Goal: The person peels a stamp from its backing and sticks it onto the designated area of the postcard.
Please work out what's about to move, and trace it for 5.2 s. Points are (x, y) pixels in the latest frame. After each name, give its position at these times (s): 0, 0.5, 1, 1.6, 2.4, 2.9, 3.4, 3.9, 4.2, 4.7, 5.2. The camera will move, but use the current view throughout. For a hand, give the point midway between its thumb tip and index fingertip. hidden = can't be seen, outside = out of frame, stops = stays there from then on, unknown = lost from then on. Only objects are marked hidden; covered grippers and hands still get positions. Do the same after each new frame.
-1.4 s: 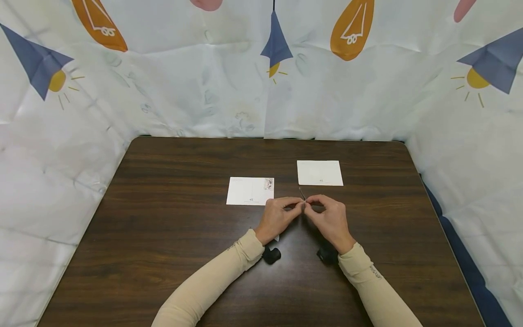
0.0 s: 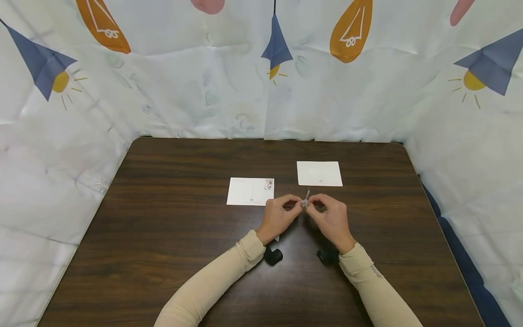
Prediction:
white stamp backing paper: (307, 199) (310, 198) (313, 201) (318, 201) (315, 216) (312, 227) stops
left hand: (296, 204) (291, 202) (288, 201) (286, 202) (282, 201) (283, 204) (283, 203) (284, 204) (284, 204) (286, 205) (288, 207)
right hand: (302, 205) (307, 202) (312, 201) (320, 202) (316, 217) (313, 225) (314, 224) (314, 218) (312, 213) (309, 209) (306, 210)

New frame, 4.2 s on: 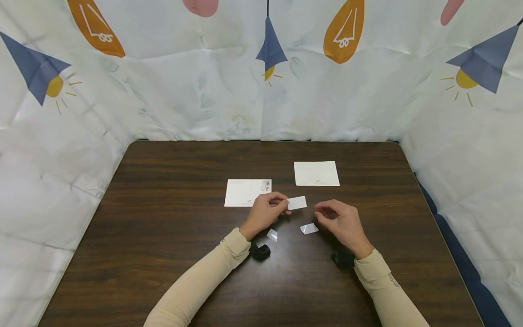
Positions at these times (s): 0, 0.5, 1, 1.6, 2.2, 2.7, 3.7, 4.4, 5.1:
dark picture stamp with white back: (297, 203) (298, 204) (300, 206) (300, 206) (303, 201) (307, 198) (319, 177) (328, 163) (328, 164)
left hand: (282, 204) (283, 205) (285, 207) (286, 208) (287, 204) (292, 202) (305, 179) (312, 164) (305, 170)
right hand: (309, 213) (306, 209) (303, 210) (304, 210) (306, 205) (310, 199) (321, 176) (329, 162) (329, 162)

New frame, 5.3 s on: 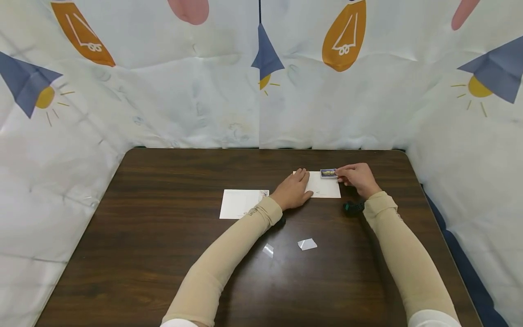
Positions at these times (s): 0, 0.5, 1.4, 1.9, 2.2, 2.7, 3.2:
right hand: (330, 172) (330, 173) (329, 174) (330, 176) (330, 172) (312, 182) (311, 187)

